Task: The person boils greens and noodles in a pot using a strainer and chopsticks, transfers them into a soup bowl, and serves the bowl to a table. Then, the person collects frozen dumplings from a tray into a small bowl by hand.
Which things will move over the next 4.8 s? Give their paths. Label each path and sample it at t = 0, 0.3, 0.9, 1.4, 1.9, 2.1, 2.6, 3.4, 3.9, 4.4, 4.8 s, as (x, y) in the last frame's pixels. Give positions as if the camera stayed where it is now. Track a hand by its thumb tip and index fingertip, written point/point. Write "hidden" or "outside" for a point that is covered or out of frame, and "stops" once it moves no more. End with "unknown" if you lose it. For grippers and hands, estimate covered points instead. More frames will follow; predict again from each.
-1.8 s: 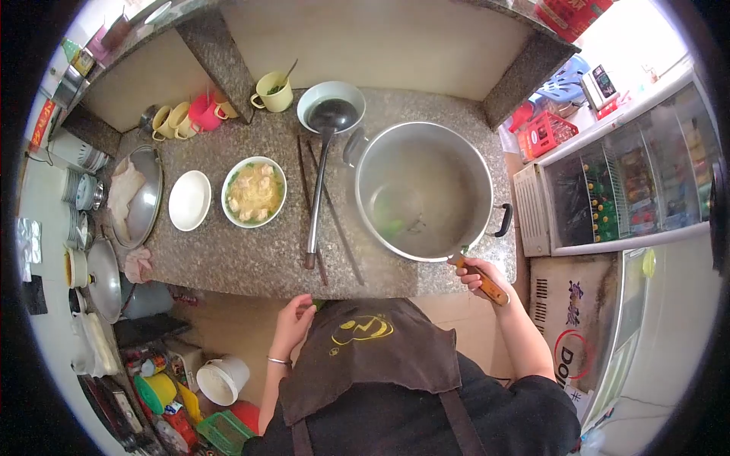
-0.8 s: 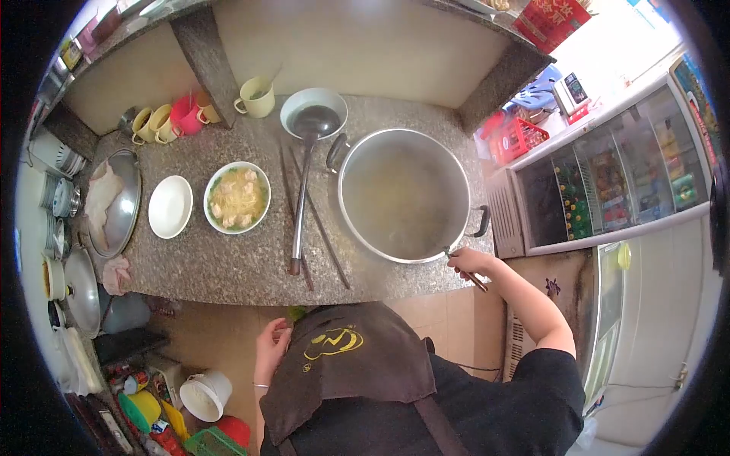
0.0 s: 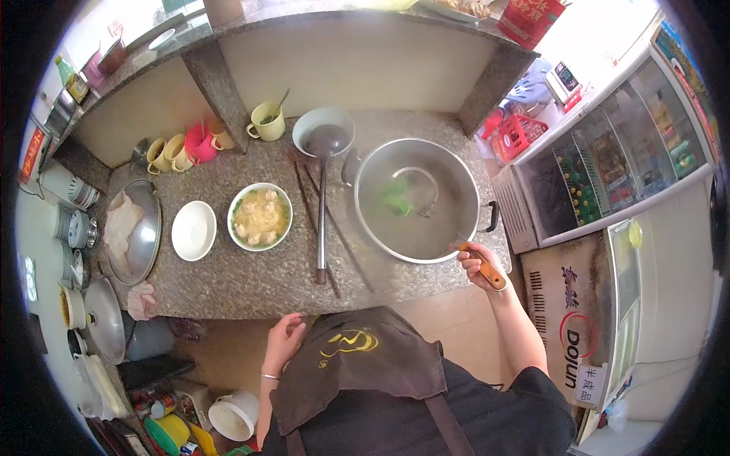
wire strainer with orange wooden handle: (443, 227) (451, 217) (431, 245) (423, 249) (417, 250) (399, 247) (282, 258) (276, 249) (413, 209) (437, 219) (416, 226)
boiled leafy greens: (397, 198) (417, 168) (411, 192) (402, 193) (397, 194) (380, 180) (260, 216) (266, 212) stops
left hand: (303, 327)/(298, 315) (297, 329)/(292, 317) (287, 330)/(283, 319) (278, 339)/(274, 327) (271, 344)/(267, 332) (270, 343)/(267, 331) (265, 347)/(262, 335) (262, 349)/(259, 338) (282, 336)/(279, 325) (306, 324)/(300, 314) (324, 326)/(317, 317)
right hand: (472, 244)/(453, 247) (480, 246)/(459, 241) (454, 274)/(434, 267) (443, 280)/(424, 272) (436, 278)/(416, 270) (426, 290)/(406, 278) (314, 303)/(312, 293) (304, 302)/(305, 269) (407, 266)/(417, 246) (432, 225)/(434, 228) (422, 236)/(424, 243)

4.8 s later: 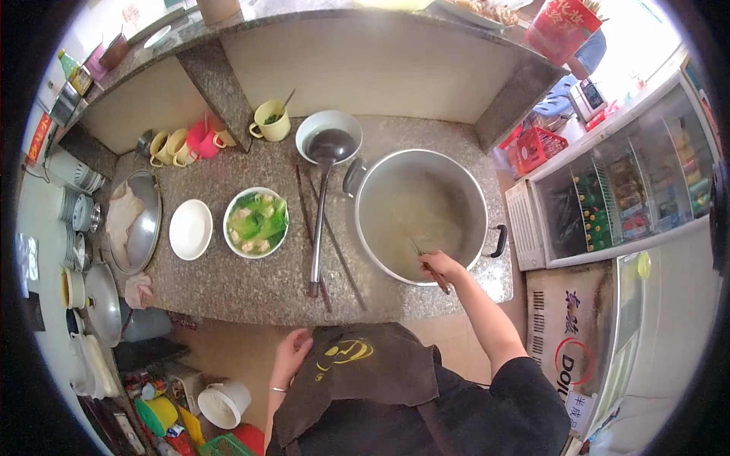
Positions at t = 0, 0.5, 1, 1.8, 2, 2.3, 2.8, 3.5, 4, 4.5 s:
wire strainer with orange wooden handle: (416, 247) (457, 244) (463, 234) (452, 241) (463, 238) (429, 231) (278, 267) (266, 257) (313, 194) (332, 210)
metal pot lid with yellow knob: (103, 304) (103, 304) (103, 304) (103, 304) (103, 304) (103, 304) (103, 304) (101, 300) (92, 290) (204, 251)
left hand: (309, 342)/(304, 332) (319, 332)/(314, 322) (311, 347)/(306, 337) (308, 349)/(302, 339) (307, 349)/(301, 339) (257, 352)/(251, 344) (110, 328)/(103, 322) (86, 292)/(82, 292) (73, 298)/(68, 295) (163, 246)/(162, 226)
right hand: (421, 259)/(423, 266) (484, 267)/(476, 269) (466, 253)/(472, 241) (475, 266)/(470, 271) (472, 270)/(468, 271) (438, 283)/(435, 281) (279, 342)/(286, 317) (249, 297)/(254, 295) (291, 235)/(307, 216) (345, 289)/(351, 274)

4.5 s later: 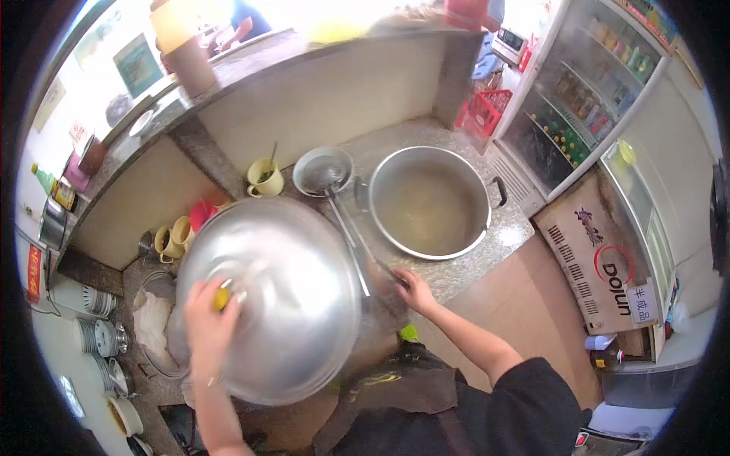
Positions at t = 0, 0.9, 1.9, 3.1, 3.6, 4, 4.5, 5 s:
metal pot lid with yellow knob: (268, 300) (432, 201) stops
white soup spoon: hidden hidden hidden hidden (181, 350) (291, 316) (288, 306) (288, 306)
left hand: (234, 301)/(227, 281) (450, 199)/(445, 179) (240, 390)/(246, 390) (120, 372)/(120, 376) (176, 359)/(178, 350) (287, 321)/(290, 314) (271, 300)/(276, 304) (258, 284)/(277, 281)
right hand: (401, 286)/(400, 270) (514, 277)/(511, 275) (334, 361)/(331, 361) (228, 408)/(232, 400) (276, 411)/(278, 401) (378, 387)/(380, 376) (353, 311)/(352, 306) (334, 247)/(326, 251)

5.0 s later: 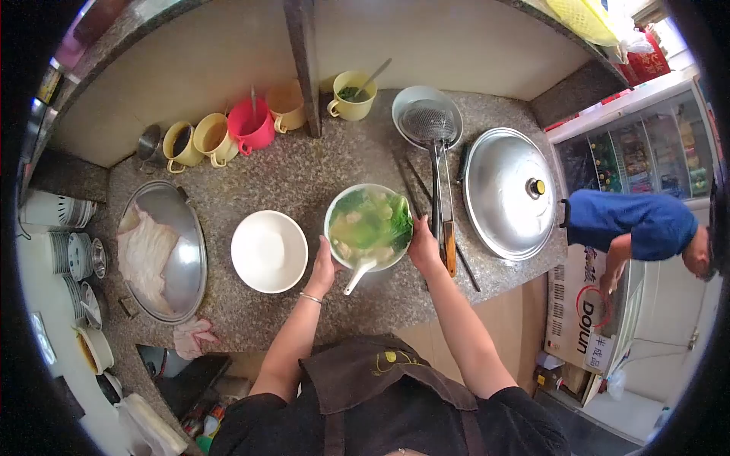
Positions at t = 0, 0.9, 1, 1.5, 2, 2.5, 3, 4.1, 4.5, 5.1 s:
white bowl of wonton noodle soup: (368, 227) (486, 277) (515, 287) (599, 284) (630, 241) (637, 194) (627, 135) outside outside outside
white soup spoon: (359, 275) (445, 323) (471, 328) (568, 310) (607, 263) (619, 216) (612, 158) (525, 14) outside outside
boiled leafy greens: (380, 223) (492, 276) (519, 286) (596, 285) (623, 243) (628, 194) (617, 140) (525, 4) outside outside
left hand: (321, 237)/(338, 232) (429, 271)/(432, 257) (464, 278)/(465, 265) (575, 267)/(568, 261) (610, 227)/(600, 222) (617, 189)/(610, 185) (608, 132)/(599, 130) outside/(505, 1) outside outside
right hand: (426, 216)/(407, 214) (528, 284)/(507, 265) (551, 294)/(532, 273) (610, 294)/(599, 280) (633, 251)/(624, 241) (637, 200)/(626, 193) (622, 142)/(615, 138) (532, 6)/(525, 5) outside outside

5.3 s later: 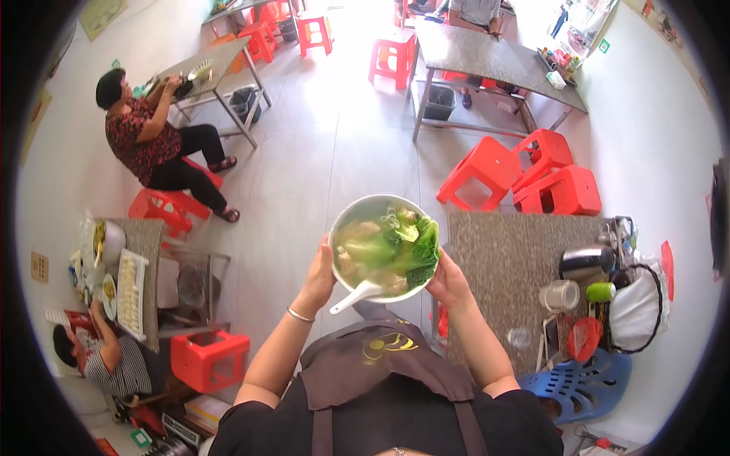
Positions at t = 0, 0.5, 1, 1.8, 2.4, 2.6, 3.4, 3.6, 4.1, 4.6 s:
white bowl of wonton noodle soup: (383, 249) outside outside (508, 4) (503, 15) (499, 22) (490, 22) hidden hidden hidden
white soup spoon: (356, 296) (410, 112) (451, 57) (490, 49) (493, 57) (495, 63) hidden hidden hidden hidden
boiled leafy greens: (399, 244) (442, 92) (473, 52) (500, 45) (497, 50) (499, 53) hidden hidden hidden hidden
right hand: (441, 248)/(424, 240) (470, 104)/(457, 100) (492, 60)/(485, 57) (519, 53)/(507, 50) (514, 52)/(502, 52) (513, 56)/(502, 56) unknown

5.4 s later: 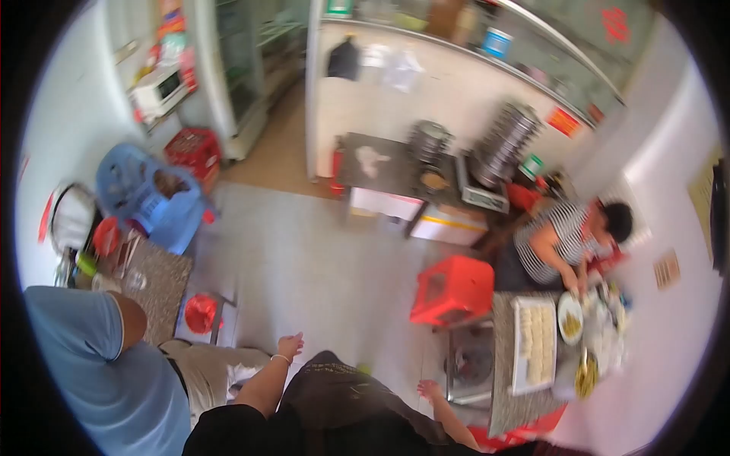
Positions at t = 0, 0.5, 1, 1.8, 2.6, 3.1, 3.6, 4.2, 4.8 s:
yellow plastic basket with plastic liner: hidden (410, 20) (410, 20) (410, 20) (312, 105) (281, 127) (308, 71) (263, 29) (261, 35)
left hand: (299, 331)/(300, 337) (262, 266)/(262, 273) (235, 185)/(235, 189) (287, 80)/(287, 83) (296, 77)/(295, 79) (284, 77)/(284, 77) (294, 48)/(293, 54) (262, 27)/(259, 31) (265, 30)/(262, 33)
right hand: (421, 378)/(417, 379) (355, 231)/(355, 234) (323, 154)/(325, 156) (402, 18)/(405, 16) (301, 101)/(301, 108) (272, 128)/(280, 129) (310, 67)/(310, 69) (275, 24)/(274, 22) (241, 42)/(238, 44)

